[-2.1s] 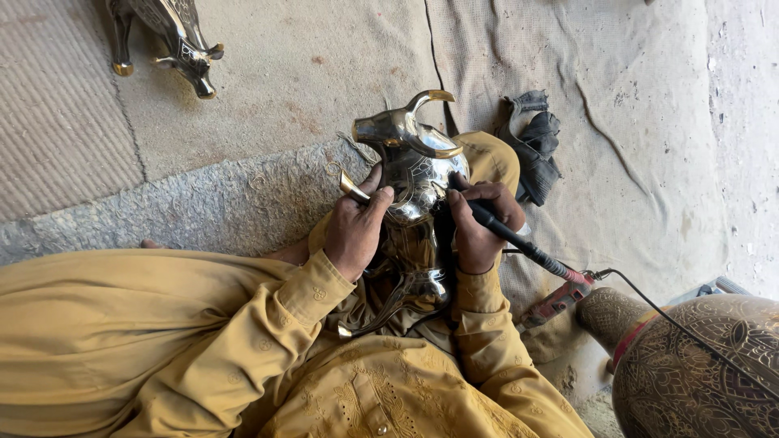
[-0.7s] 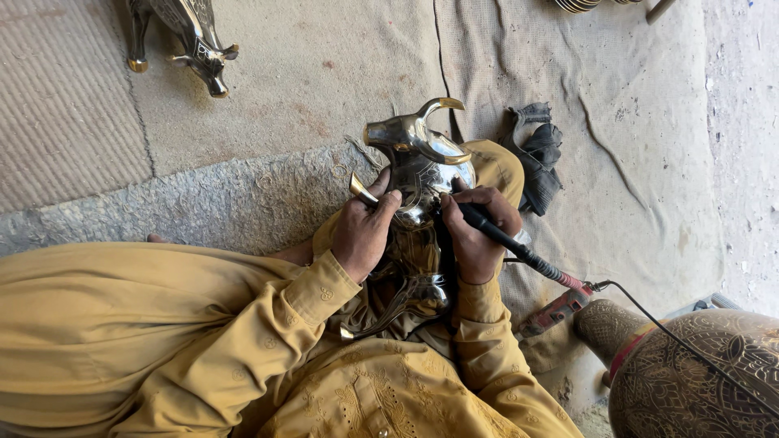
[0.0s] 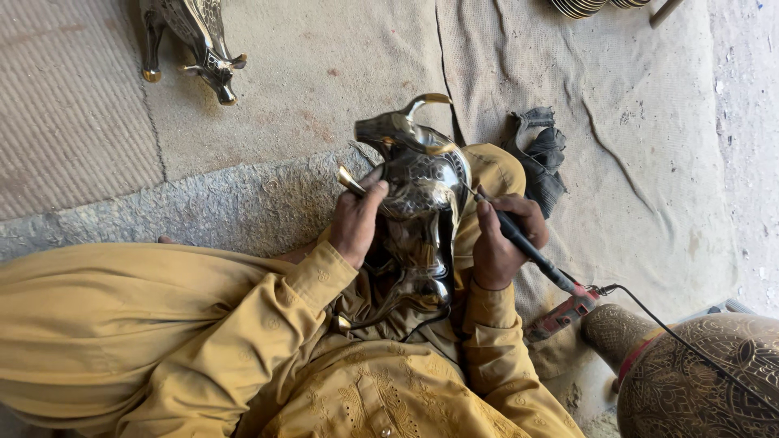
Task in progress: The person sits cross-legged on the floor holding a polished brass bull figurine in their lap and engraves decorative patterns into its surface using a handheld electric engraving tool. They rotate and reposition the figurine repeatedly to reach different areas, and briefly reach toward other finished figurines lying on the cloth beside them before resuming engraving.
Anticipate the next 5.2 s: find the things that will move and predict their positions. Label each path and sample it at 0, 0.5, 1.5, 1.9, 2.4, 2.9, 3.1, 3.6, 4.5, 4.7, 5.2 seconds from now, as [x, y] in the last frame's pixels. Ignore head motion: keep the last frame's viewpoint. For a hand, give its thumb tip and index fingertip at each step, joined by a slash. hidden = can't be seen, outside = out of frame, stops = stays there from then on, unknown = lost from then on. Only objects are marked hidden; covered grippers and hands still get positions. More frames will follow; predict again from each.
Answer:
polished brass bull figurine: [419, 204] [394, 209] [397, 226] [398, 229] [399, 230] [401, 232] [401, 233] [399, 235] stops
black handheld engraving tool: [523, 243] [528, 270] [504, 272] stops
left hand: [380, 184]/[389, 168] [368, 152]/[381, 172] [380, 173]/[374, 195] [382, 174]/[374, 197] [383, 176]/[374, 199] [386, 177]/[375, 202] [386, 177]/[373, 201] [384, 179]/[372, 202] [386, 187]/[376, 208] stops
right hand: [484, 199]/[497, 205] [492, 242]/[511, 245] [457, 253]/[471, 253] [456, 249]/[469, 250] [459, 248]/[473, 249] [464, 249]/[478, 253] [463, 243]/[475, 248] [465, 246]/[477, 252] [472, 243]/[480, 248] stops

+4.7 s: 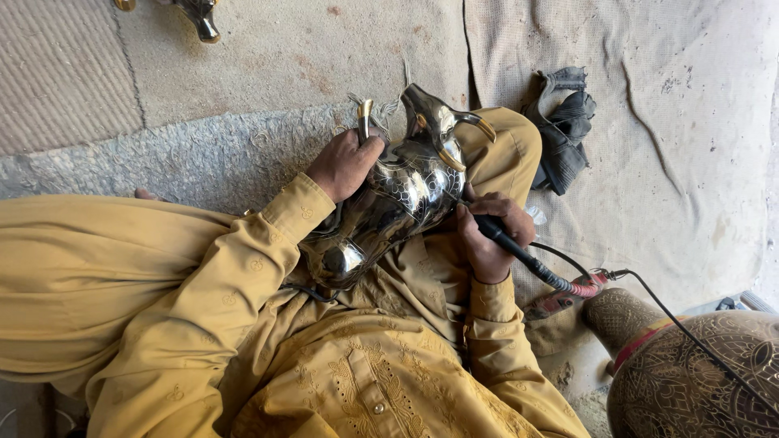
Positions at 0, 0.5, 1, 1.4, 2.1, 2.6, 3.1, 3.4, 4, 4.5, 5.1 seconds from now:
black handheld engraving tool: [505, 242] [506, 239] [505, 237] [500, 235] [498, 234] [495, 233] [492, 232] [494, 234] [496, 237] [494, 247] [498, 246]
right hand: [462, 205]/[473, 212] [465, 200]/[476, 208] [464, 197]/[477, 204] [455, 198]/[469, 201] [455, 194]/[467, 200] [451, 194]/[463, 198] [445, 195]/[458, 196] [445, 198]/[456, 200] [448, 199]/[458, 206] [444, 214]/[456, 219] [445, 214]/[457, 217]

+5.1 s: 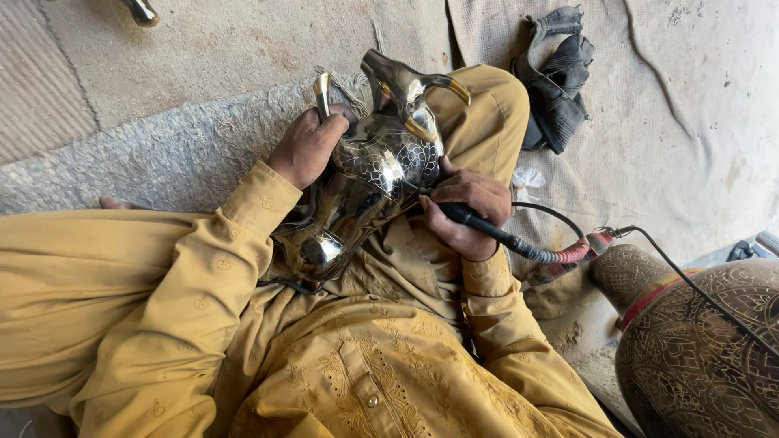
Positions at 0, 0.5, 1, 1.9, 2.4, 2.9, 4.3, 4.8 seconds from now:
polished brass bull figurine: [369, 178] [368, 177] [369, 177] [336, 116] [183, 30] [176, 60] [187, 55] [232, 71]
black handheld engraving tool: [482, 225] [482, 222] [485, 222] [514, 214] [497, 183] [495, 198] [510, 208] [491, 166]
left hand: [341, 110]/[340, 139] [343, 111]/[343, 138] [344, 114]/[337, 142] [266, 59]/[293, 85] [107, 76]/[137, 61] [124, 109]/[155, 92] [144, 69]/[106, 69] [224, 115]/[119, 48]
right hand: [425, 195]/[437, 198] [429, 188]/[441, 191] [434, 187]/[446, 193] [482, 166]/[493, 175] [459, 130]/[469, 143] [451, 142]/[461, 151] [453, 157]/[466, 161] [434, 123]/[452, 122]

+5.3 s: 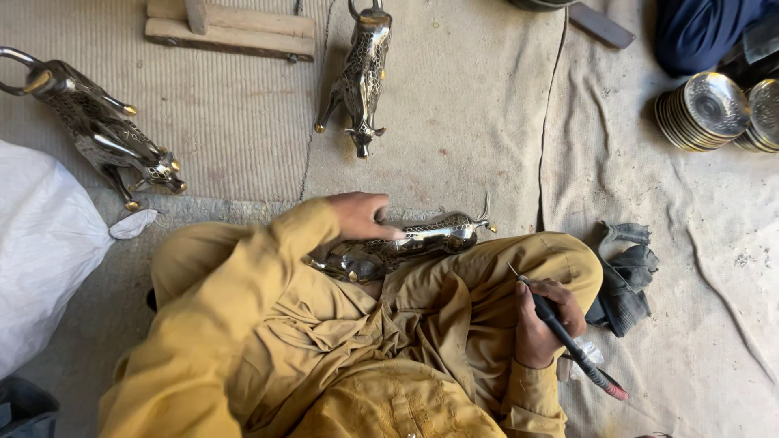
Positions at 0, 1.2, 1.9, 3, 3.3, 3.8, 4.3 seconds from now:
polished brass bull figurine: [408, 240] [406, 257] stops
black handheld engraving tool: [559, 330] [468, 303] [456, 288] [454, 282] [451, 284] [448, 285] [444, 285]
left hand: [398, 237]/[381, 221] [418, 211]/[437, 239] [420, 209]/[440, 234] [418, 209]/[440, 231] [419, 208]/[441, 229] stops
right hand: [522, 284]/[535, 289] [428, 270]/[439, 267] [421, 240]/[433, 244] [419, 238]/[428, 239] [414, 240]/[425, 241] [410, 243]/[418, 243] [404, 250]/[409, 249]

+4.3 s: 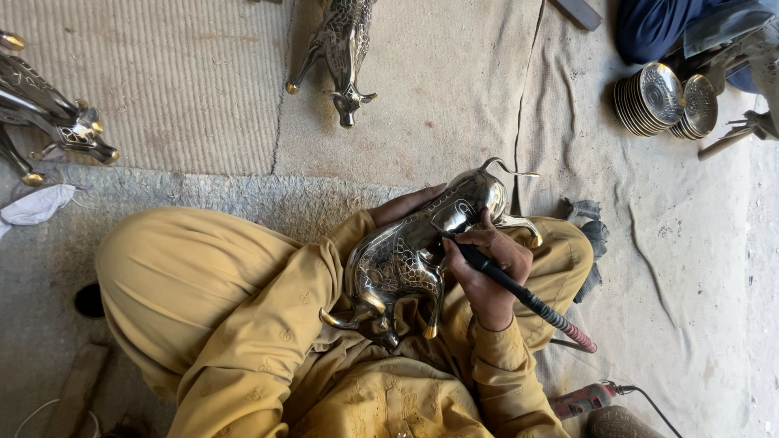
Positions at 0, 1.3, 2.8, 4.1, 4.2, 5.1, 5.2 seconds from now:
black handheld engraving tool: [500, 277] [506, 279] [500, 300] [494, 305] [493, 303] [492, 310] [489, 311]
left hand: [438, 187]/[458, 207] [438, 197]/[453, 212] [440, 202]/[452, 212] [447, 198]/[462, 199] [451, 196]/[468, 200] [448, 194]/[458, 191] [449, 195]/[459, 192]
right hand: [451, 239]/[457, 238] [464, 236]/[476, 236] [454, 258]/[465, 264] [447, 265]/[459, 268] [446, 262]/[457, 262] [441, 271]/[450, 276] [437, 272]/[446, 276]

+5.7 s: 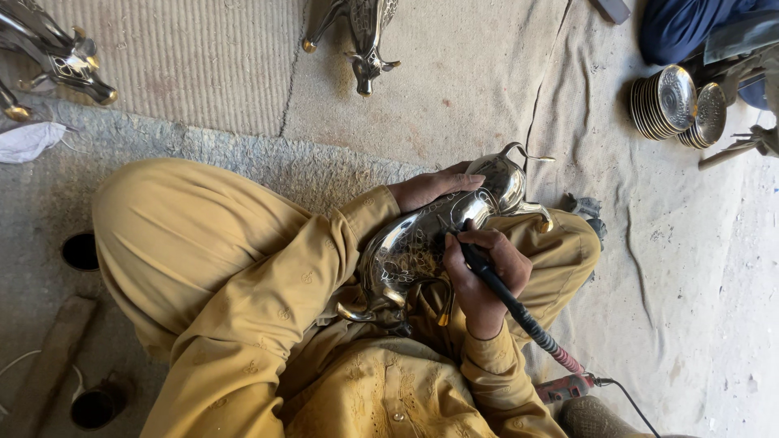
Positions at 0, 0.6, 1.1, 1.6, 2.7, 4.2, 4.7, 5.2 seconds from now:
polished brass bull figurine: [433, 226] [433, 226] [431, 228] [419, 221] [412, 220] [414, 218] [413, 218] [423, 239]
black handheld engraving tool: [497, 285] [491, 279] [497, 289] [509, 287] [497, 270] [492, 272] [496, 271] [579, 282]
left hand: [479, 177]/[496, 171] [480, 175]/[495, 166] [475, 178]/[489, 169] [449, 164]/[457, 158] [437, 161]/[447, 167] [443, 159]/[453, 163] [441, 159]/[451, 164] [460, 196]/[466, 174]
right hand: [452, 238]/[464, 239] [442, 235]/[456, 231] [441, 251]/[452, 249] [466, 247]/[478, 248] [455, 232]/[466, 236] [445, 238]/[457, 237] [445, 246]/[456, 245] [518, 258]/[530, 254]

